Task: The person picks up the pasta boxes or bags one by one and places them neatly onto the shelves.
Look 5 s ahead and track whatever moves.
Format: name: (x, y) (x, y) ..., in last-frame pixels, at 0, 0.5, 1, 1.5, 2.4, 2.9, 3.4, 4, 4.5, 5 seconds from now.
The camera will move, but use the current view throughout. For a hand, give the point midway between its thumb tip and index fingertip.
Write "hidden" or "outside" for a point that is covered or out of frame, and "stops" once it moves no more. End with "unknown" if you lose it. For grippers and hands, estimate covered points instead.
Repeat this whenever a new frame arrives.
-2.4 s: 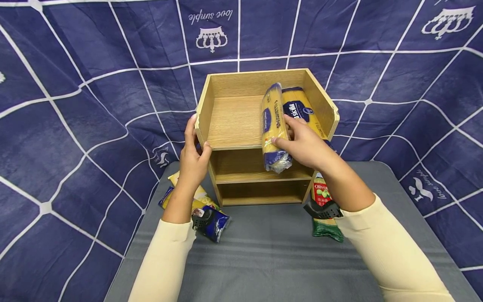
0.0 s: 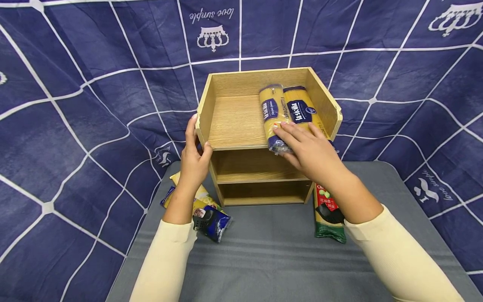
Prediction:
right hand: (275, 142) (282, 149) (313, 150) (336, 162) (344, 187) (340, 202) (336, 211) (332, 219) (334, 217) (337, 219)

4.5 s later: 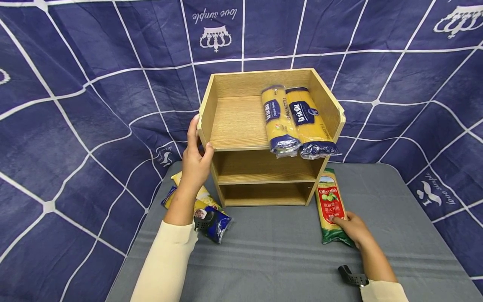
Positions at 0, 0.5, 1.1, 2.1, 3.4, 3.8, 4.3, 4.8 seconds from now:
green and red Olivoila spaghetti bag: (331, 206) (333, 208) (334, 208) (341, 204) (344, 213) (333, 212) (319, 211) (315, 207)
right hand: (336, 218) (339, 221) (339, 219) (345, 224) (347, 236) (340, 235) (330, 233) (326, 227)

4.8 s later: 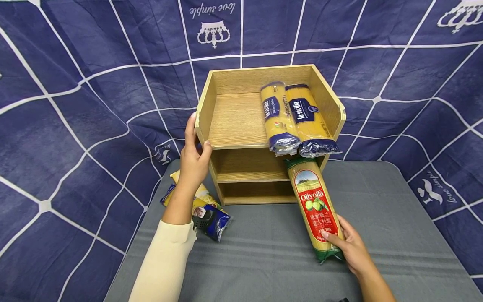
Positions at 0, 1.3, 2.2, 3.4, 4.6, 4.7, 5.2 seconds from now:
green and red Olivoila spaghetti bag: (315, 207) (306, 192) (304, 176) (304, 176) (300, 167) stops
right hand: (325, 225) (315, 208) (315, 190) (314, 210) (316, 194) (313, 198) (308, 198)

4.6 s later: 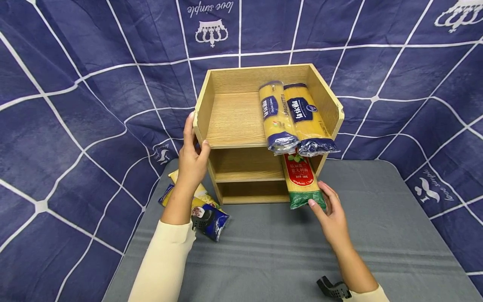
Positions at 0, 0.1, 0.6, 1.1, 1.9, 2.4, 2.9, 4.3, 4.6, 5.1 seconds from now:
left hand: (195, 127) (195, 127) (195, 126) (195, 126) (195, 127) (195, 127) (194, 131) (178, 193) (179, 206) (180, 219)
right hand: (314, 193) (311, 197) (307, 197) (305, 189) (302, 177) (302, 178) (313, 183) (345, 136) (344, 120) (337, 107)

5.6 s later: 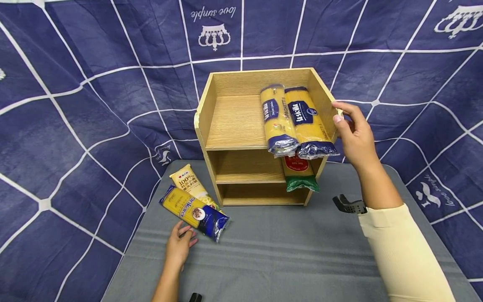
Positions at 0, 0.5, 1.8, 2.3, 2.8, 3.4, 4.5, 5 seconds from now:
yellow and blue Ankara spaghetti bag: (194, 212) (194, 212) (187, 220) (185, 219) (183, 220) stops
left hand: (180, 228) (181, 225) (178, 230) (174, 230) (169, 229) (170, 228) (179, 229) (179, 229)

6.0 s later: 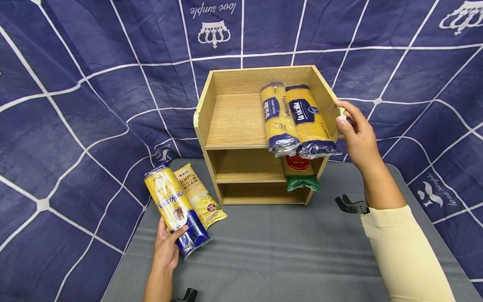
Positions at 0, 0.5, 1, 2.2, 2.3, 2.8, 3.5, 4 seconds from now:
yellow and blue Ankara spaghetti bag: (177, 209) (175, 206) (172, 202) (171, 187) (171, 184) (173, 173) (172, 163) (180, 158)
left hand: (174, 220) (173, 218) (172, 215) (172, 204) (172, 202) (175, 191) (174, 183) (181, 180)

